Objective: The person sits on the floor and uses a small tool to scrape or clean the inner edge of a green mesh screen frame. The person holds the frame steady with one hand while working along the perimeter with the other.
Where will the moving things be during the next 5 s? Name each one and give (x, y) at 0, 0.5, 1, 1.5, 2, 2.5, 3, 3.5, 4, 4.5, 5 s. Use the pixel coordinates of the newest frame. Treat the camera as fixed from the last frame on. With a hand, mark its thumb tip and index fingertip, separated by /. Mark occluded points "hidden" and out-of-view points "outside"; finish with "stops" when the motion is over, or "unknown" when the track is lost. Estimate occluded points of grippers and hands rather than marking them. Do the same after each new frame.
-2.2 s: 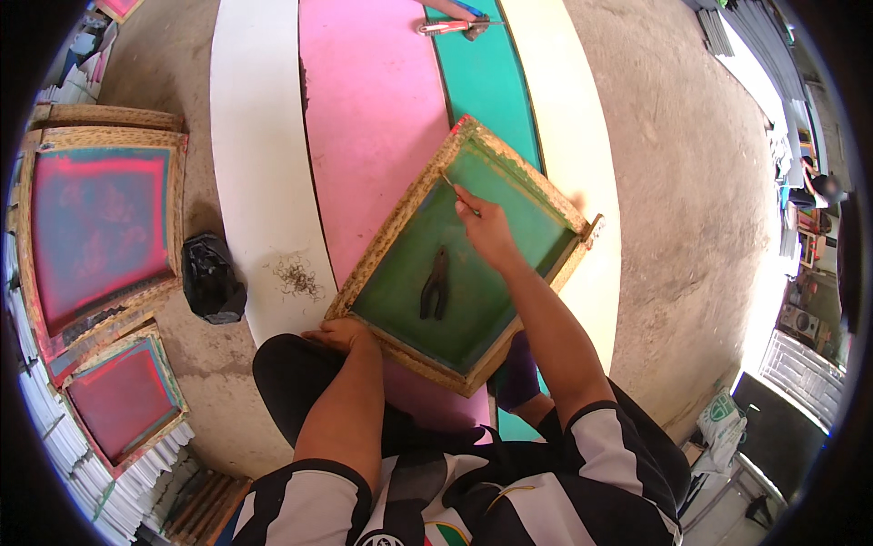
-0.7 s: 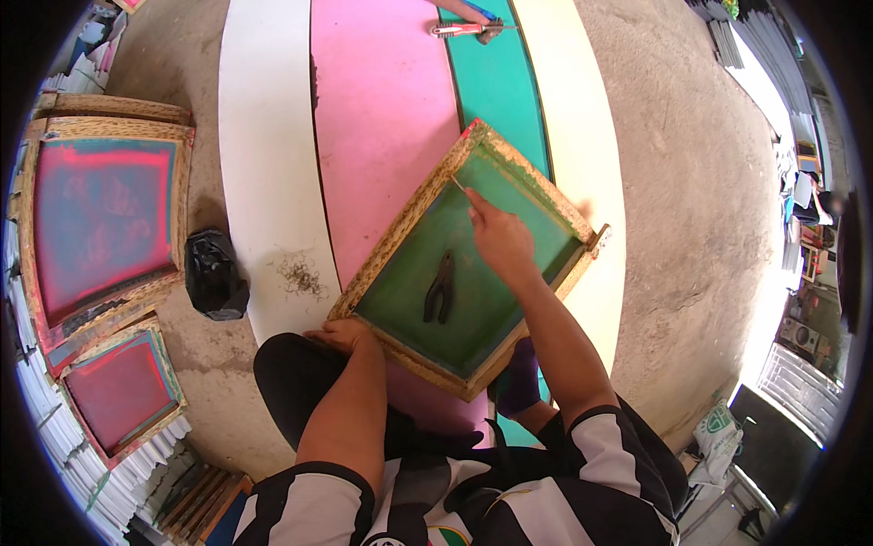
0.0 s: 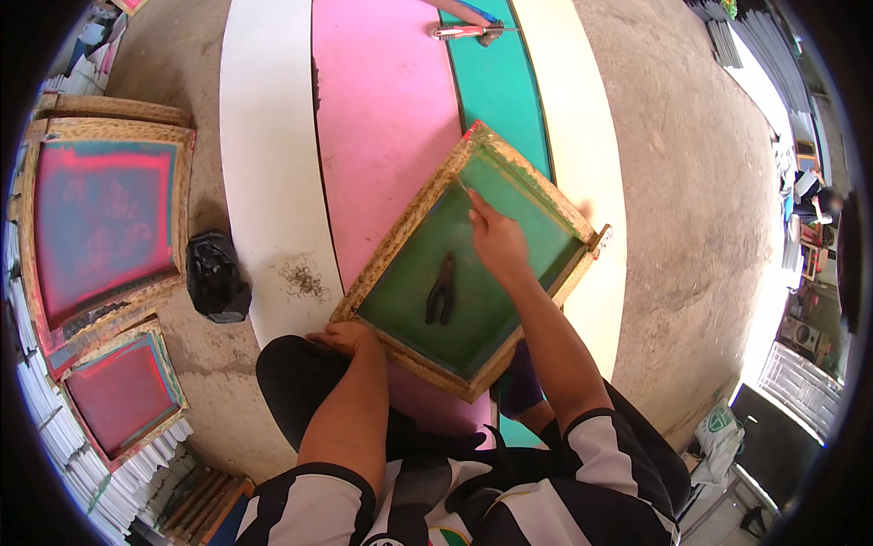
right hand: (474, 213)/(472, 192) (470, 221)/(471, 202) (467, 214)/(466, 192) (469, 219)/(470, 197) (466, 219)/(468, 202) (464, 213)/(462, 191) (469, 203)/(463, 185) (471, 207)/(475, 192) (472, 198)/(483, 212) (473, 199)/(489, 203) (474, 198)/(489, 203)

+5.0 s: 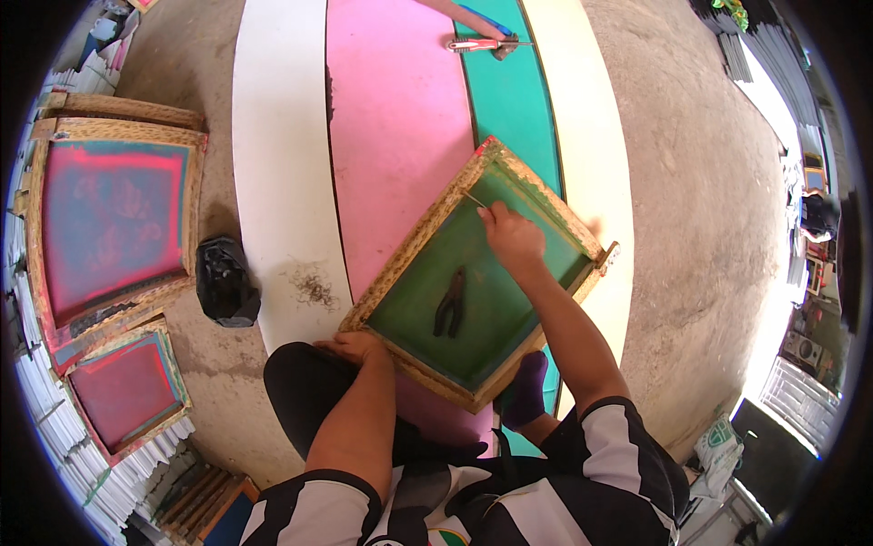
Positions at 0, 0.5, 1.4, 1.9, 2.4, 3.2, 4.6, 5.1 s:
wooden screen frame with green mesh: (476, 274) (473, 274) (476, 274) (469, 268) (472, 255) (476, 298) (465, 311) (465, 314)
small red-handled screwdriver: (483, 206) (472, 201) (478, 237) (458, 260) (409, 298) (427, 328) (460, 255) (459, 259)
left hand: (335, 338)/(316, 342) (333, 339)/(315, 341) (332, 337)/(314, 345) (332, 333)/(312, 336) (334, 298)/(316, 309) (378, 311)/(359, 289) (383, 325)/(370, 310) (384, 328)/(370, 311)
right hand: (480, 211)/(495, 216) (471, 200)/(481, 221) (476, 250)/(485, 235) (451, 277)/(464, 277) (409, 312)/(420, 310) (421, 343)/(433, 339) (461, 272)/(460, 248) (461, 276)/(461, 252)

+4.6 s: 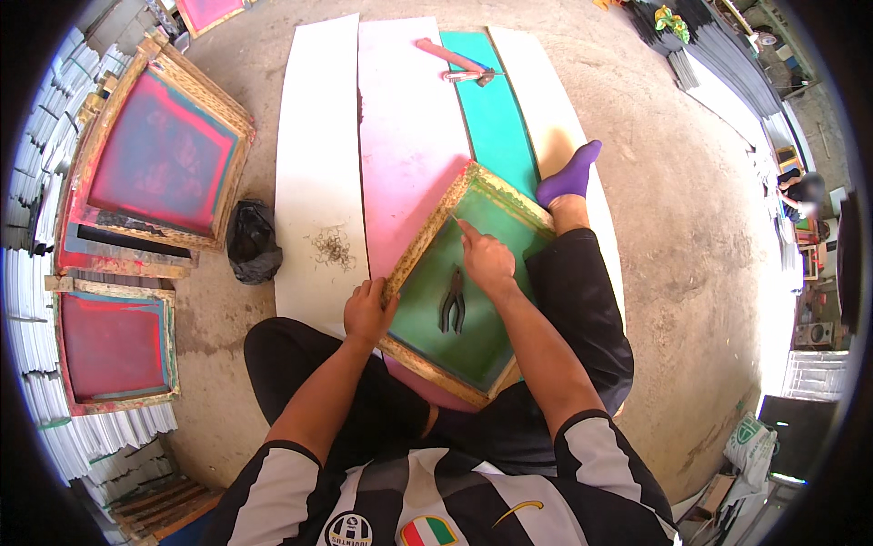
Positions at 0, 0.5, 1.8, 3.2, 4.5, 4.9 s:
right hand: (465, 241)/(463, 224) (465, 241)/(464, 226) (467, 236)/(464, 224) (469, 238)/(485, 243) (472, 233)/(484, 235) (473, 230)/(482, 233)

